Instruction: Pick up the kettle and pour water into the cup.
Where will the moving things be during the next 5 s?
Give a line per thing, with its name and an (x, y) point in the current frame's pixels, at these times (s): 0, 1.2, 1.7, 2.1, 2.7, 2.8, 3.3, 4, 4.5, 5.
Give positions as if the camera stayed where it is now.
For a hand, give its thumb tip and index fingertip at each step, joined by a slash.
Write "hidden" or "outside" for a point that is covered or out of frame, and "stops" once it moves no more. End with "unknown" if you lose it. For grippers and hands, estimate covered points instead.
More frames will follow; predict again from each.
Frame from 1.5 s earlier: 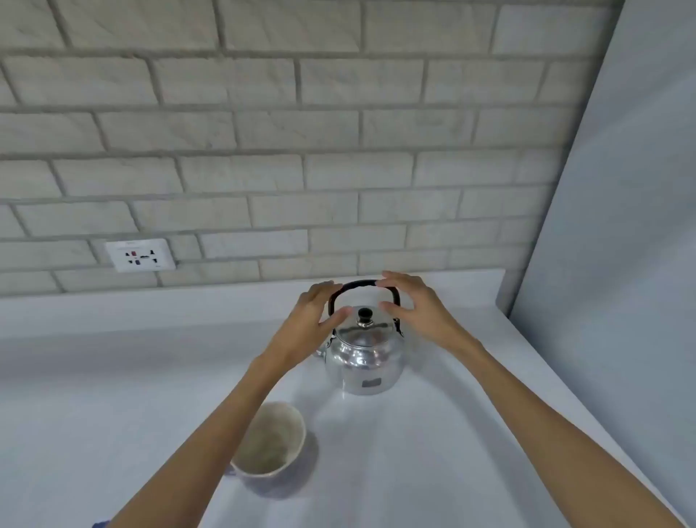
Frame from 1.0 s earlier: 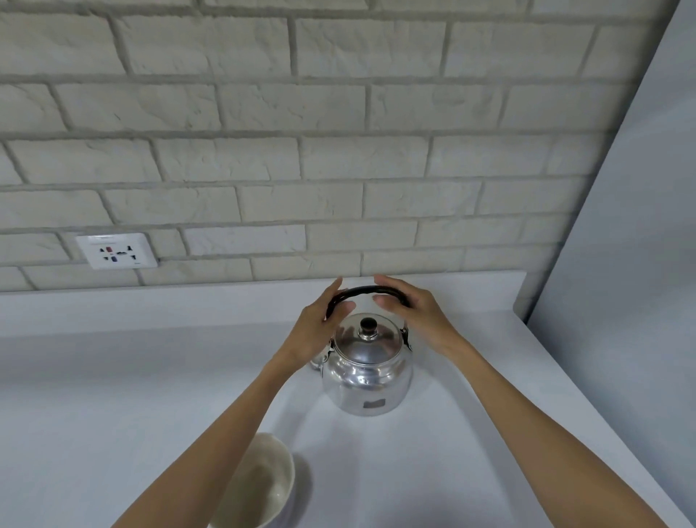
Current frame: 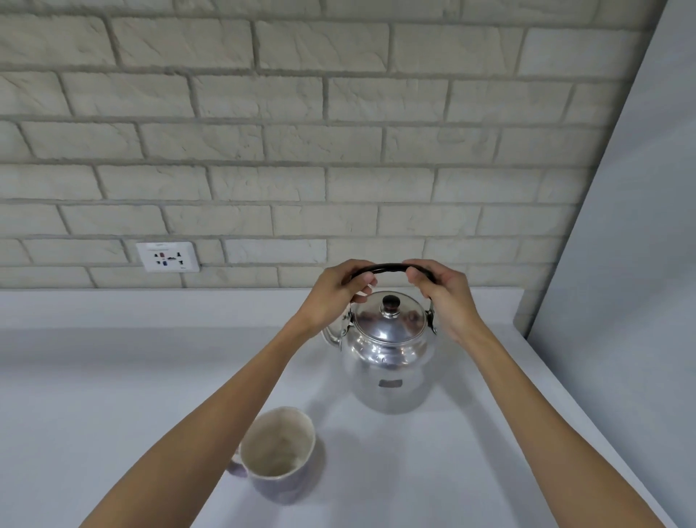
silver kettle with black handle: (388, 345) (394, 433) (404, 434) (411, 427) (416, 423) (417, 423) (417, 420) (416, 415) stops
left hand: (369, 272)/(376, 269) (274, 489)/(274, 390) (283, 498)/(276, 403) (285, 497)/(278, 408) (285, 497)/(278, 407) (284, 497)/(278, 407) (283, 498)/(279, 407) stops
right hand: (409, 272)/(403, 265) (366, 328)/(360, 318) (361, 339)/(356, 330) (362, 332)/(356, 325) (364, 329)/(356, 322) (363, 329)/(356, 322) (361, 328)/(355, 320) (351, 324)/(344, 319) (344, 328)/(338, 321) (339, 332)/(333, 323)

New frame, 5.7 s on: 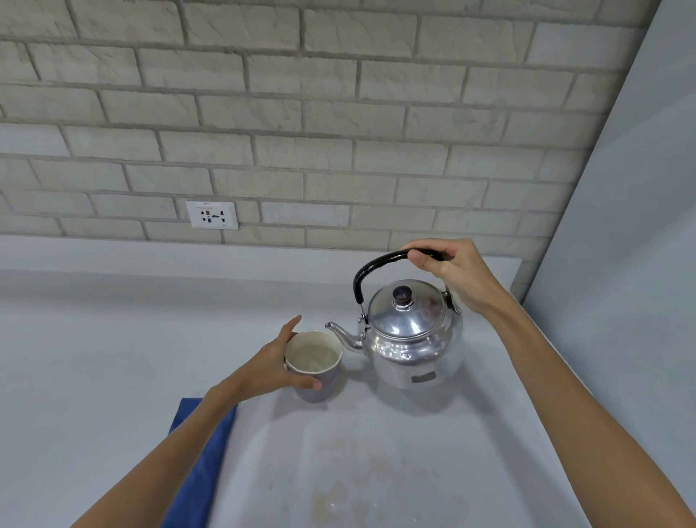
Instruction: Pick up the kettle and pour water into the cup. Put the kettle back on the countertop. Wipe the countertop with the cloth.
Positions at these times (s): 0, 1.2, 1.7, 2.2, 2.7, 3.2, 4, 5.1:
silver kettle with black handle: (411, 339) (386, 315) stops
blue folded cloth: (199, 472) (199, 472) (199, 472) (199, 472) (199, 472) (199, 472) (184, 480) (252, 489)
left hand: (322, 387)/(304, 315) (375, 259)/(377, 260) (374, 261)/(377, 259) (387, 267)/(375, 240) (373, 279)/(360, 237) (274, 364)/(277, 348) (168, 506)/(152, 513) (221, 458)/(196, 465)
right hand: (408, 255)/(401, 246) (403, 257)/(399, 253) (399, 260)/(395, 253) (395, 256)/(393, 242) (381, 245)/(378, 227) (292, 354)/(289, 360) (225, 423)/(226, 417) (259, 446)/(268, 411)

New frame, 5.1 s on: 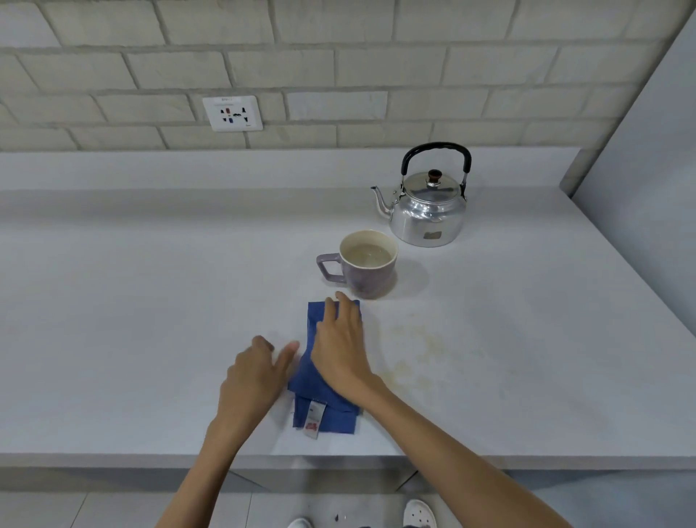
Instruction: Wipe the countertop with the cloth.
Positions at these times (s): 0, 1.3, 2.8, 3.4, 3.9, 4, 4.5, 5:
blue folded cloth: (325, 367) (395, 405) (478, 343) (378, 411) (347, 362) (331, 354) (276, 350) (259, 347)
left hand: (295, 342)/(272, 349) (327, 338)/(320, 310) (328, 340)/(320, 312) (320, 337)/(320, 314) (297, 351)/(298, 331) (293, 360)/(295, 336) (264, 377)/(238, 342) (272, 383)/(254, 347)
right hand: (324, 333)/(327, 305) (369, 373)/(360, 342) (450, 320)/(438, 294) (356, 394)/(343, 357) (324, 333)/(322, 304) (307, 325)/(310, 296) (249, 323)/(261, 295) (256, 323)/(249, 298)

